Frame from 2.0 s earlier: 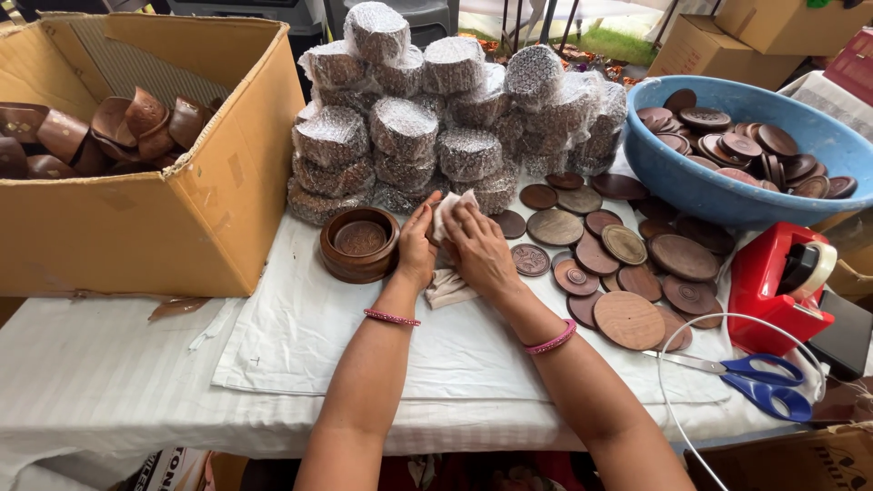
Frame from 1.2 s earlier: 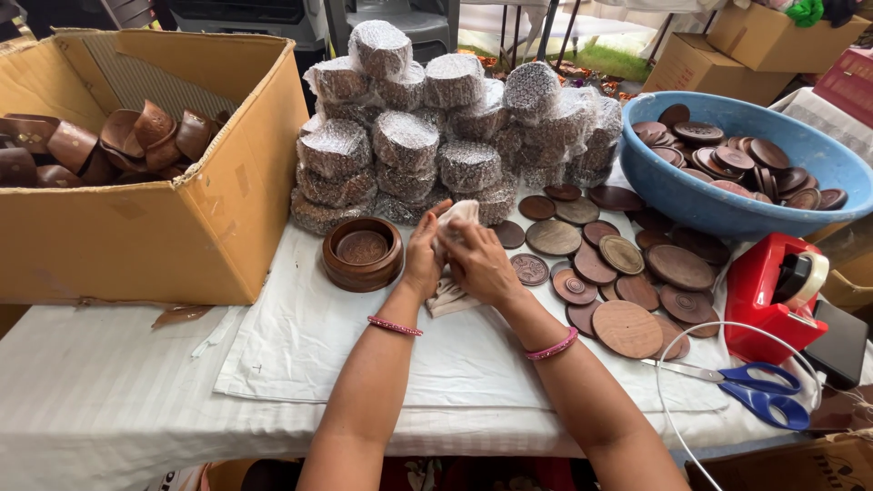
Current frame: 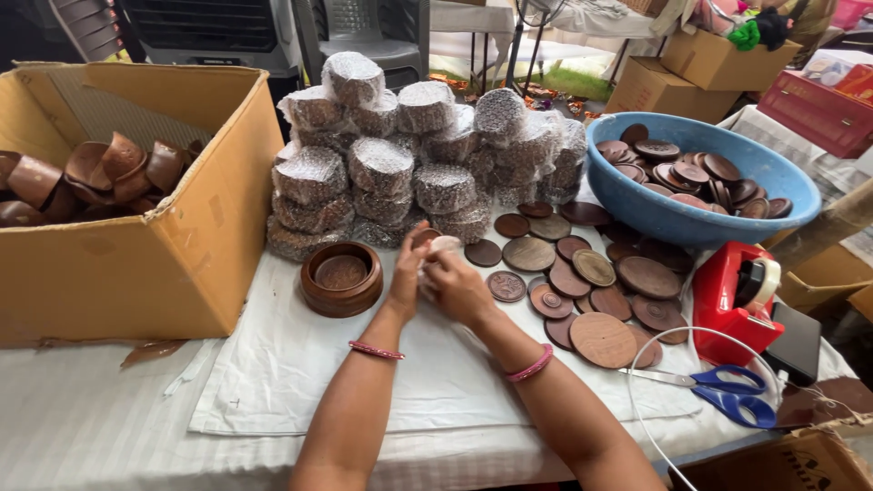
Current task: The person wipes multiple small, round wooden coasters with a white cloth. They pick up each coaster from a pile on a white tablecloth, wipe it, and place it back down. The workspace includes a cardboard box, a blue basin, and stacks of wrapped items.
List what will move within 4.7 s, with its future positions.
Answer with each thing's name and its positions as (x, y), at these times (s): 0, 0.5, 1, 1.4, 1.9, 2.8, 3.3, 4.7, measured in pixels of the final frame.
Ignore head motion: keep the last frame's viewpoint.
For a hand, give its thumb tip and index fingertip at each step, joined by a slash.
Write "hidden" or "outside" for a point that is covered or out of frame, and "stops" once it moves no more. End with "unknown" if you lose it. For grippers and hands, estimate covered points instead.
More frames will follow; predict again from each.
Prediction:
white cloth: (439, 254) (441, 264) (443, 275) (445, 282) (447, 285) (447, 285) hidden (422, 256)
small reddish wooden coaster: (426, 240) (390, 254) (348, 272) stops
brown ringed wooden coaster: hidden hidden hidden hidden hidden hidden (460, 197) (421, 245)
left hand: (424, 246)/(426, 223) (350, 238)/(346, 236) (482, 259)/(481, 223) (571, 310)/(589, 311) (562, 281)/(571, 276) (606, 334)/(606, 295) (443, 194)/(466, 174) (405, 238)/(422, 221)
right hand: (427, 283)/(427, 266) (446, 271)/(452, 264) (408, 313)/(404, 302) (410, 316)/(413, 303) (412, 318)/(417, 305) (417, 319)/(419, 306) (420, 289)/(425, 273) (426, 281)/(423, 273)

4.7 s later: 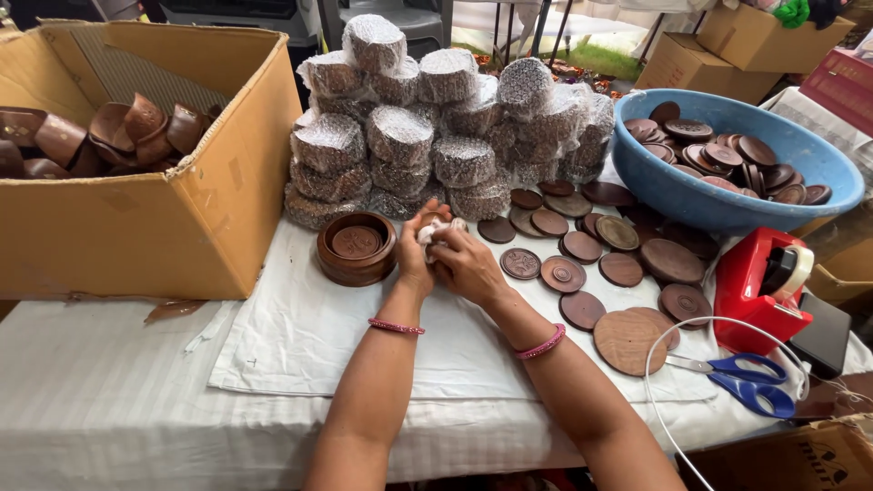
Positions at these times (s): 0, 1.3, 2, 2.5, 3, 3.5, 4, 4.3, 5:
white cloth: (434, 236) (463, 215) (456, 216) (455, 238) (466, 215) (458, 214) (449, 222) (455, 229) (445, 223)
brown ringed wooden coaster: (432, 225) (447, 241) (444, 236) (443, 233) (447, 232) (446, 236) (440, 233) (441, 225) (440, 232)
left hand: (417, 217)/(435, 199) (433, 221)/(450, 216) (430, 214)/(450, 199) (427, 218)/(445, 201) (437, 220)/(449, 200) (432, 218)/(452, 204) (431, 217)/(447, 205) (423, 214)/(437, 198) (429, 218)/(444, 206)
right hand: (437, 262)/(434, 254) (457, 243)/(452, 226) (455, 239)/(450, 223) (456, 253)/(456, 248) (464, 239)/(461, 225) (457, 237)/(454, 226) (449, 247)/(443, 234) (453, 246)/(456, 239) (449, 248)/(440, 230)

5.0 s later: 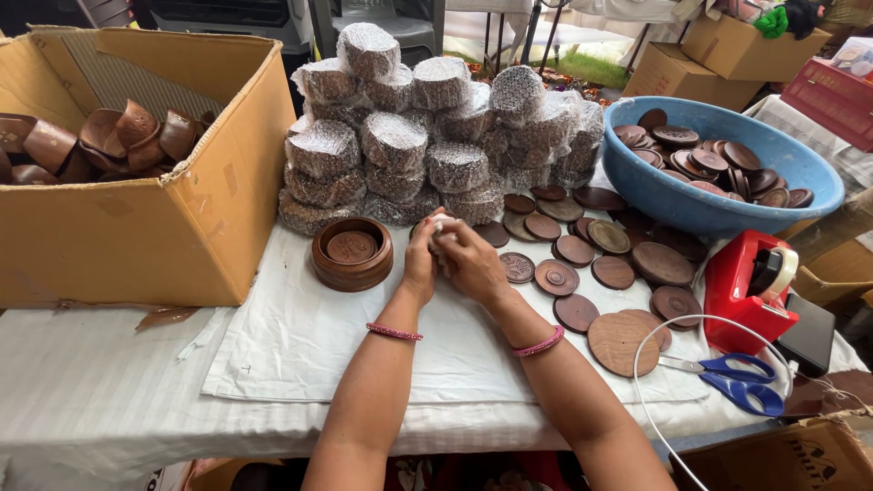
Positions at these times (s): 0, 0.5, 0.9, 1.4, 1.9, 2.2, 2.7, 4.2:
white cloth: (442, 226) (463, 220) (448, 224) (435, 240) (444, 230) (451, 245) (427, 243) (456, 224)
left hand: (426, 222)/(440, 210) (432, 224)/(450, 211) (426, 219)/(447, 214) (414, 218)/(438, 215) (428, 219)/(449, 221) (418, 217)/(437, 218) (413, 220)/(425, 212) (455, 234)/(457, 214)
right hand: (446, 252)/(437, 234) (460, 239)/(461, 227) (449, 247)/(442, 232) (437, 266)/(431, 252) (446, 256)/(439, 240) (449, 256)/(450, 248) (438, 269)/(427, 251) (460, 232)/(463, 220)

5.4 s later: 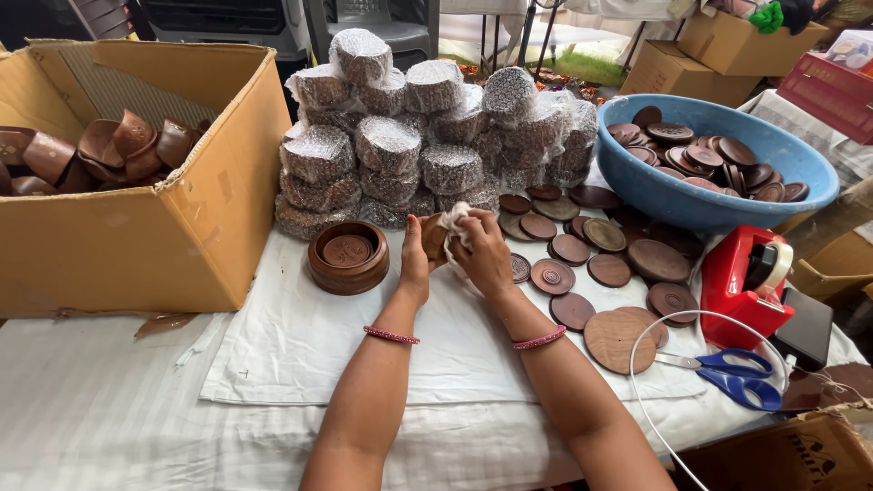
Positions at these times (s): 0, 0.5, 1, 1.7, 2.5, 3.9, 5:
white cloth: (457, 225) (454, 260) (456, 243) (464, 254) (453, 239) (457, 256) (457, 252)
left hand: (407, 218)/(430, 217) (446, 225)/(447, 232) (443, 233)/(441, 226) (446, 242)/(435, 230) (442, 244)/(435, 229) (442, 251)/(444, 235) (442, 250)/(443, 236)

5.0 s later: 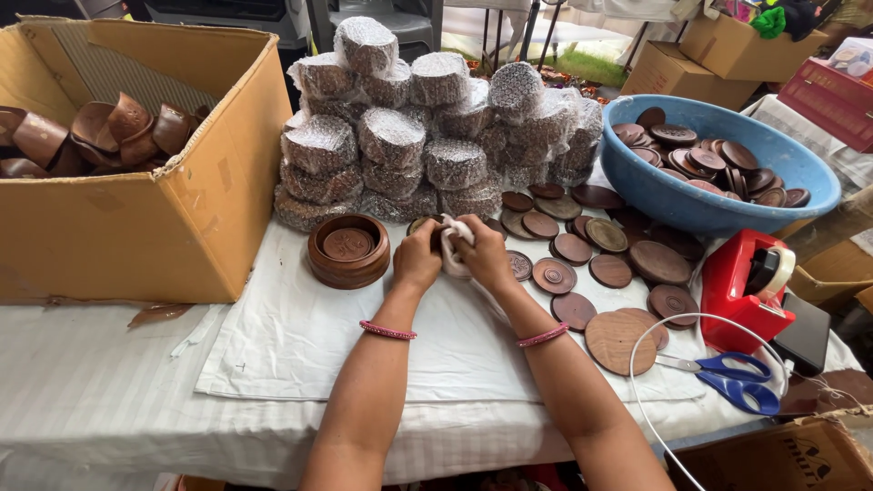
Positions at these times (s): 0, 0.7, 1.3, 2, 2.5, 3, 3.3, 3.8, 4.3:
white cloth: (454, 245) (461, 243) (450, 245) (451, 246) (456, 249) (449, 249) (447, 220) (442, 218) (465, 243)
left hand: (439, 243)/(440, 229) (442, 232)/(435, 223) (434, 237)/(432, 227) (428, 217)/(448, 222) (433, 219)/(451, 216) (422, 216)/(437, 214) (409, 217)/(408, 205) (417, 214)/(442, 215) (436, 223)/(452, 218)
right hand: (450, 233)/(455, 220) (459, 230)/(463, 215) (451, 246)/(447, 221) (434, 241)/(465, 213) (462, 225)/(461, 219) (439, 246)/(453, 215) (452, 241)/(441, 218) (424, 243)/(440, 202) (462, 221)/(466, 204)

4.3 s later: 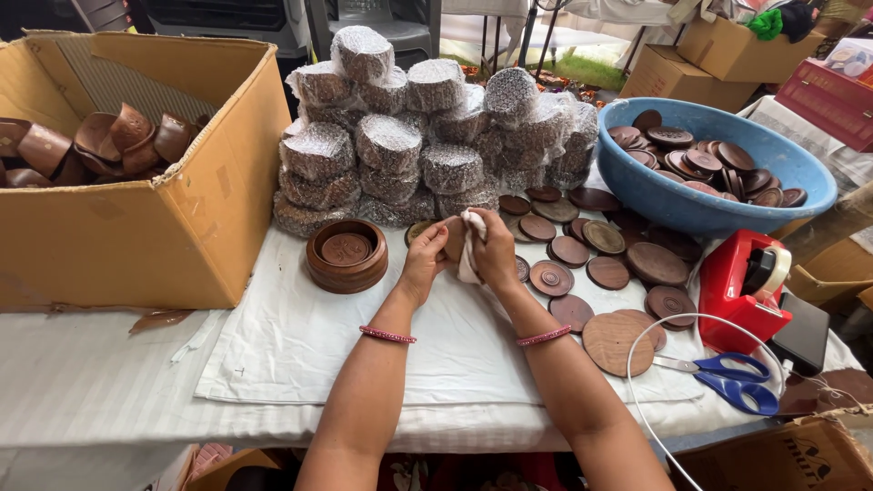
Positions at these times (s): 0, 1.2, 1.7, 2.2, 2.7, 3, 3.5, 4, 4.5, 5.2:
white cloth: (471, 245) (439, 218) (439, 239) (446, 234) (522, 195) (598, 221) (510, 192) (468, 200) (470, 207) (451, 186)
brown ringed wooden coaster: (452, 239) hidden (331, 247) (424, 246) (424, 246) (424, 246) (424, 246) (424, 246) (424, 246) hidden
olive-brown wooden coaster: (603, 236) (603, 236) (603, 236) (603, 236) (603, 236) (555, 222) (483, 202) (451, 223) (448, 209) (427, 217)
nested round wooden bowls: (346, 255) (346, 255) (346, 255) (343, 256) (409, 263) (425, 264) (418, 266) stops
left hand: (442, 227)/(457, 221) (427, 214)/(432, 200) (322, 223)/(317, 223) (308, 207)/(307, 235) (393, 225)/(384, 229) (424, 227)/(418, 228) (425, 218)/(410, 205) (449, 216)/(446, 219) (429, 206)/(439, 194) (426, 198)/(457, 191)
right hand: (468, 224)/(471, 208) (445, 262)/(432, 222) (443, 250)/(435, 235) (413, 279)/(420, 238) (519, 194)/(530, 191) (581, 233)/(599, 209) (502, 196)/(508, 187) (456, 210)/(465, 191) (469, 203)/(470, 199) (438, 220)/(451, 181)

